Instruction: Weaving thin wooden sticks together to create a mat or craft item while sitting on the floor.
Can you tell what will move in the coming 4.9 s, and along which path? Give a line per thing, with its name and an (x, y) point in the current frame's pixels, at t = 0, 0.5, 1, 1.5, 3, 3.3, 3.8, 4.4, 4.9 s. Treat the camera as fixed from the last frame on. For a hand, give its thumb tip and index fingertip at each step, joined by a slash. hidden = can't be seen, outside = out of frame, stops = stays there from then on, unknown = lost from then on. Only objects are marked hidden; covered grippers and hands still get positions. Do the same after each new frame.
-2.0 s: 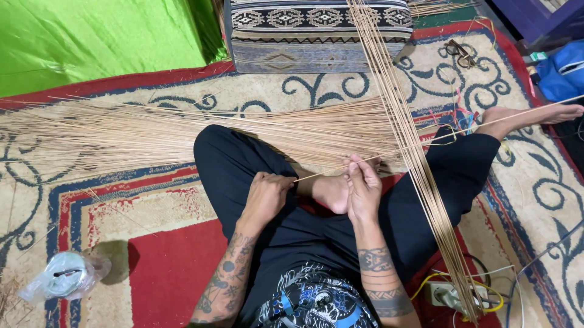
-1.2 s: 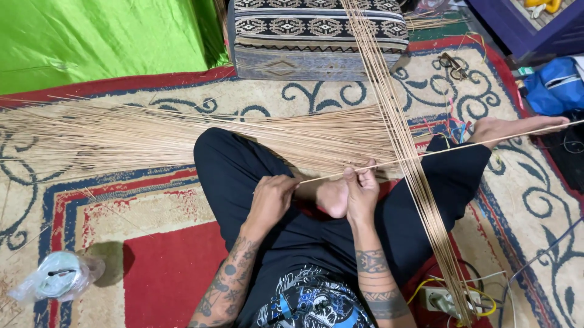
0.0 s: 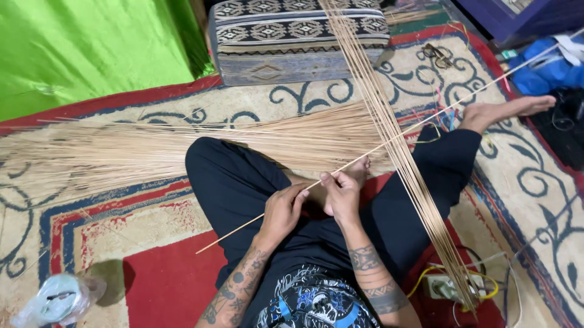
thin wooden stick: (383, 144) (376, 139) (381, 136) (382, 139) (366, 169) (336, 173) (329, 177) (299, 181) (259, 177)
left hand: (309, 191)/(313, 185) (305, 191)/(311, 189) (303, 190)/(307, 192) (306, 192)/(306, 190) (281, 187)/(284, 186) (277, 183)/(282, 182) (290, 184)/(293, 180) (294, 188)/(296, 180) (282, 189)/(247, 146)
right hand: (326, 173)/(324, 175) (341, 168)/(339, 163) (342, 168)/(339, 161) (333, 172)/(338, 169) (341, 170)/(336, 165) (344, 168)/(340, 164) (336, 172)/(331, 166) (327, 176)/(318, 172) (328, 174)/(322, 168)

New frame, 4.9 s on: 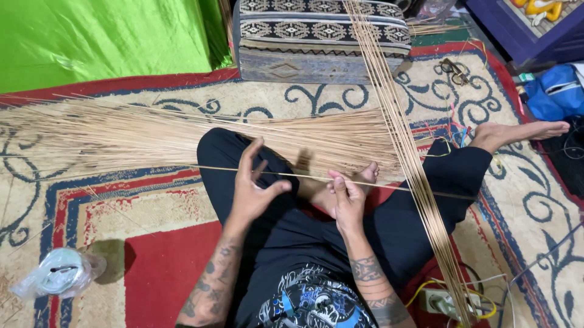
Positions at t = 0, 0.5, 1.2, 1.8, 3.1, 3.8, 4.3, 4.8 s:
thin wooden stick: (269, 173) (236, 159) (159, 151) (395, 140) (294, 179) (278, 171) (287, 142) (408, 165)
left hand: (293, 187)/(263, 141) (267, 163)/(271, 160) (254, 157)/(258, 151) (331, 205)/(337, 184) (286, 167)/(292, 157) (198, 149)/(201, 143) (280, 133)/(282, 130) (302, 149)/(295, 143)
right hand: (339, 177)/(333, 171) (342, 175)/(337, 172) (387, 184)/(420, 186) (379, 183)/(376, 179) (309, 203)/(301, 193) (324, 198)/(329, 189) (369, 201)/(373, 196) (431, 187)/(429, 172)

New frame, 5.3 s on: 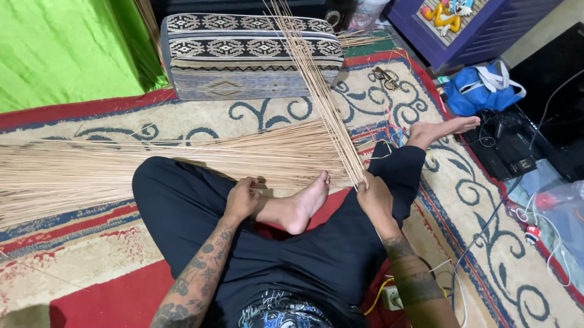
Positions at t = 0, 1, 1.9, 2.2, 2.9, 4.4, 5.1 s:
thin wooden stick: hidden hidden hidden (123, 160) (170, 104) (70, 194) (88, 210)
left hand: (260, 193)/(257, 182) (254, 174)/(255, 168) (219, 151)/(221, 146) (220, 178)/(224, 176) (256, 205)/(255, 198) (137, 194)/(145, 186) (146, 201)/(155, 195)
right hand: (362, 183)/(363, 172) (358, 177)/(363, 169) (311, 201)/(309, 195) (288, 206)/(292, 197) (274, 197)/(271, 189) (270, 201)/(268, 196) (282, 189)/(282, 189)

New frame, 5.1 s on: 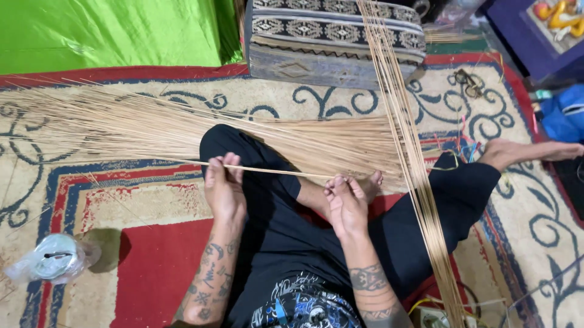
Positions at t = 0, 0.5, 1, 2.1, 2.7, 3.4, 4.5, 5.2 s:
thin wooden stick: (169, 159) (197, 147) (198, 152) (206, 147) (208, 151) (229, 147) (308, 156) (321, 160)
left hand: (213, 162)/(221, 159) (320, 158)/(320, 153) (329, 163)/(331, 158) (335, 170)/(325, 163) (335, 171)/(326, 163) (322, 159)/(317, 151) (321, 160)/(320, 154) (301, 149)/(299, 145)
right hand: (337, 178)/(337, 178) (348, 171)/(351, 165) (357, 170)/(359, 161) (354, 177)/(359, 167) (352, 177)/(359, 167) (370, 171)/(369, 161) (360, 173)/(354, 168) (371, 182)/(367, 179)

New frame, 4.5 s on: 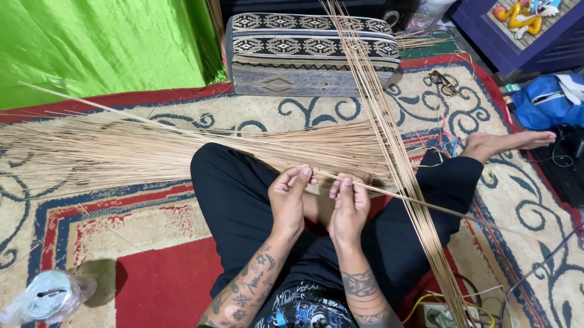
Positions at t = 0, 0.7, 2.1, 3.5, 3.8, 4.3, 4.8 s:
thin wooden stick: (297, 167) (310, 170) (307, 181) (386, 202) (383, 193) (385, 196) (382, 198)
left hand: (310, 169)/(308, 164) (289, 161)/(287, 157) (316, 187)/(326, 178) (316, 175)/(316, 177) (280, 165)/(282, 165) (270, 164)/(273, 164) (300, 181)/(302, 181)
right hand: (348, 178)/(342, 174) (360, 186)/(356, 184) (349, 189)/(344, 187) (344, 184)/(338, 185) (352, 186)/(344, 185) (344, 183)/(338, 186) (335, 185)/(329, 188)

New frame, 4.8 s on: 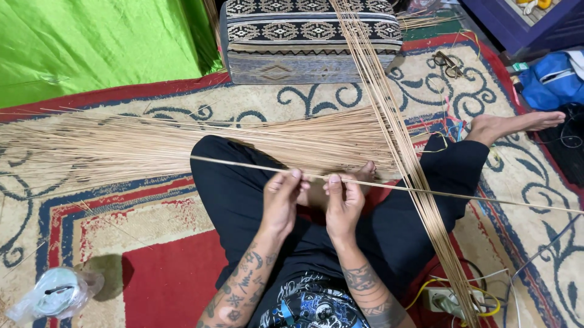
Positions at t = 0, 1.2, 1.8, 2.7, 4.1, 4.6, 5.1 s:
thin wooden stick: (383, 186) (340, 206) (338, 204) (335, 202) (234, 133) (393, 178) (443, 170)
left hand: (299, 171)/(301, 171) (305, 145)/(300, 140) (307, 139)/(304, 133) (305, 138)/(301, 133) (228, 123)/(231, 116) (298, 157)/(300, 142) (306, 183)/(306, 178)
right hand: (334, 175)/(329, 177) (336, 208)/(323, 194) (330, 194)/(320, 180) (327, 191)/(316, 178) (300, 231)/(300, 227) (391, 176)/(377, 166) (362, 172)/(361, 164)

